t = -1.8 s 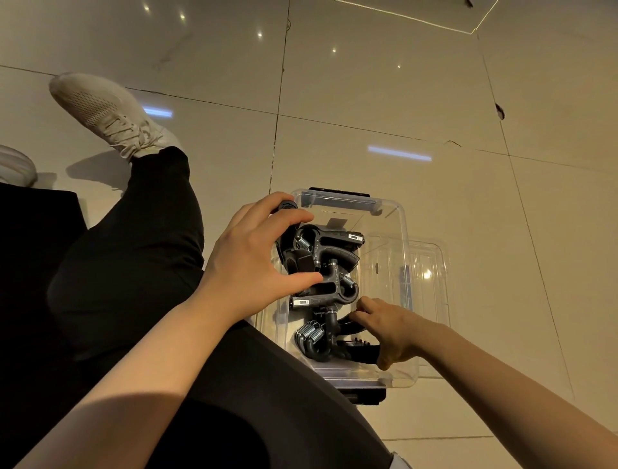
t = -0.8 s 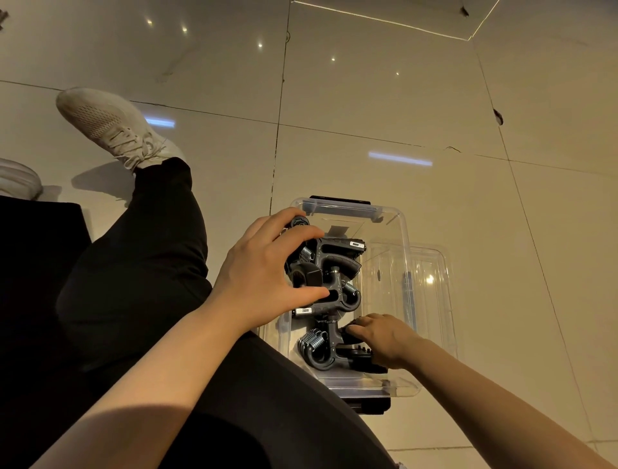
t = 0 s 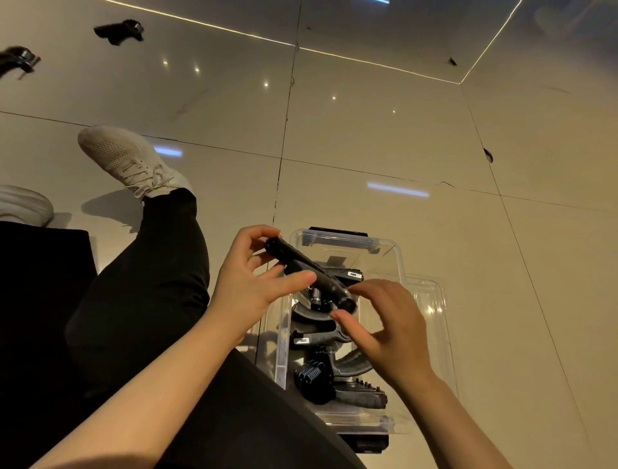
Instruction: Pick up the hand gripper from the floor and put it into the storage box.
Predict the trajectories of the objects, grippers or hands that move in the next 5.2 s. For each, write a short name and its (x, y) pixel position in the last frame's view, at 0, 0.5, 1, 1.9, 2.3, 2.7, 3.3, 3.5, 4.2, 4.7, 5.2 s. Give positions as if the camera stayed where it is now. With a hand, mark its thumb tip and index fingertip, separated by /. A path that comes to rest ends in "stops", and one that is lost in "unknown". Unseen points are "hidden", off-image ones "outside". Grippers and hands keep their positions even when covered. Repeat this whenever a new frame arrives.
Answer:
black hand gripper with white label: (311, 274) (311, 277) (333, 319) (312, 329) (309, 339) (309, 339) hidden hidden hidden hidden hidden
left hand: (316, 283)/(286, 233) (300, 262)/(279, 241) (319, 302)/(303, 246) (313, 303)/(308, 257) (280, 278)/(282, 260) outside unknown
right hand: (334, 308)/(344, 289) (347, 299)/(345, 279) (349, 300)/(339, 287) (303, 341)/(309, 303) (306, 318)/(314, 286) (159, 251)/(169, 210) outside outside outside outside outside

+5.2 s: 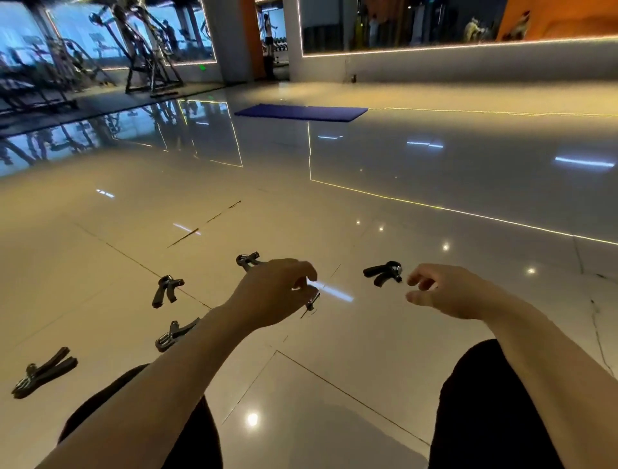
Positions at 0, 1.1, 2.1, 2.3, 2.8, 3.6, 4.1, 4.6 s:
black hand gripper with white label: (309, 298) (309, 298) (298, 301) (298, 302) (305, 283) (362, 322) outside outside
black hand gripper with white label: (384, 273) (384, 273) (382, 272) (382, 286) (384, 288) (430, 354) outside outside
left hand: (314, 286)/(314, 278) (318, 273)/(318, 264) (292, 309)/(283, 289) (291, 315)/(283, 292) (311, 286)/(298, 267) (373, 336)/(367, 297) outside unknown
right hand: (403, 295)/(404, 282) (390, 284)/(385, 273) (373, 291)/(376, 283) (382, 304)/(383, 301) (368, 303)/(386, 289) (421, 366)/(425, 325) outside/(607, 448) unknown

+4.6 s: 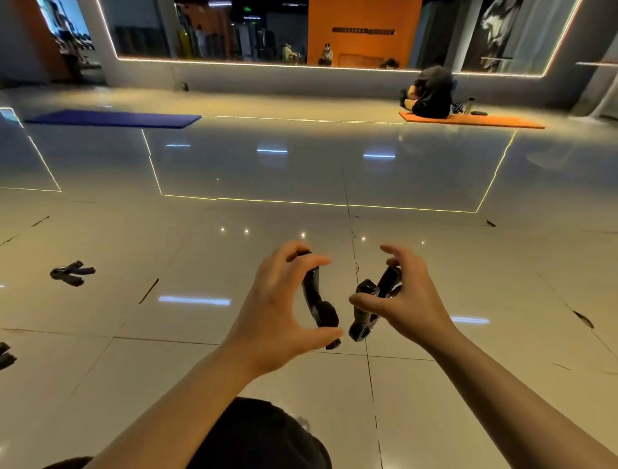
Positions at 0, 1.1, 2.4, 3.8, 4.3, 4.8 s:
black hand gripper with white label: (319, 302) outside outside outside outside outside
black hand gripper with white label: (374, 302) outside outside outside outside outside
left hand: (344, 333)/(333, 259) outside/(401, 421) outside outside outside outside
right hand: (349, 297)/(378, 241) outside outside outside outside outside

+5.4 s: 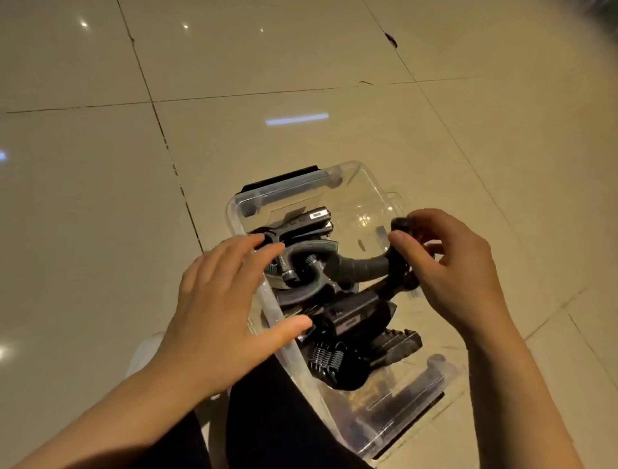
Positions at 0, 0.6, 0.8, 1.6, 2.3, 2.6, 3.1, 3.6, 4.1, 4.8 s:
black hand gripper with white label: (365, 282) (334, 299) (329, 298) (387, 275) (355, 279) (329, 278) (329, 303) (370, 335) (358, 357) (360, 352)
left hand: (310, 321)/(288, 246) (309, 344)/(286, 259) (309, 344)/(287, 260) (310, 344)/(289, 261) (309, 343)/(291, 263) (309, 341)/(290, 261) (309, 342)/(290, 263) (308, 342)/(290, 264) (308, 342)/(291, 267) (307, 343)/(291, 270)
right hand: (390, 230)/(393, 223) (344, 254)/(358, 254) (327, 275)/(341, 255) (363, 283)/(410, 206) (348, 307)/(379, 211) (345, 309)/(361, 218) (340, 348)/(350, 272) (397, 347)/(376, 308) (381, 343)/(351, 330) (388, 341)/(366, 337)

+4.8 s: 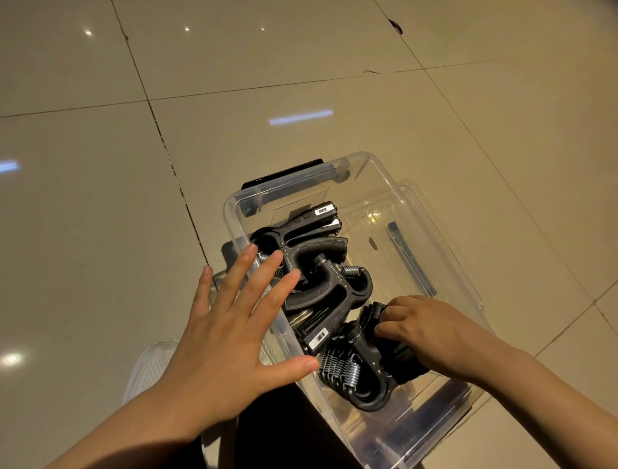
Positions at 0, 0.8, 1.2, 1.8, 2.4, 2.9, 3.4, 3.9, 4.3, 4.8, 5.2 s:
black hand gripper with white label: (375, 360) (482, 463) (482, 463) hidden hidden hidden hidden hidden hidden hidden hidden
left hand: (317, 355)/(297, 273) (351, 346)/(371, 222) unknown
right hand: (406, 347)/(381, 343) (503, 385)/(458, 334) unknown

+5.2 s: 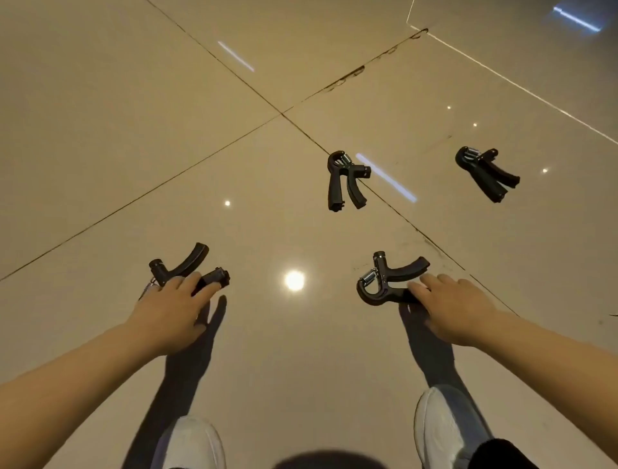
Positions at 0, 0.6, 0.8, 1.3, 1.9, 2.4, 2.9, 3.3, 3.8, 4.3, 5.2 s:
black hand gripper: (185, 273) (227, 300) (253, 322) (259, 327) (296, 306) (269, 307) (273, 307) (276, 303) (268, 309) (273, 303) (275, 319)
black hand gripper: (390, 282) (354, 322) (339, 334) (340, 337) (378, 321) (373, 317) (365, 313) (367, 314) (359, 320) (362, 300) (371, 320)
left hand: (212, 318)/(222, 272) (244, 334)/(251, 301) (266, 353)/(270, 338) (299, 357)/(286, 293) (307, 332)/(314, 273) (288, 344)/(297, 284) (292, 338)/(294, 280) (277, 371)/(294, 281) (291, 329)/(286, 284) (309, 340)/(303, 272) (299, 359)/(302, 295)
right hand: (418, 309)/(405, 280) (404, 362)/(387, 347) (382, 375)/(372, 361) (369, 380)/(364, 312) (387, 355)/(353, 284) (371, 344)/(352, 297) (354, 320)/(344, 284) (361, 327)/(357, 295) (356, 339)/(348, 311) (334, 289)/(342, 256) (362, 343)/(353, 281)

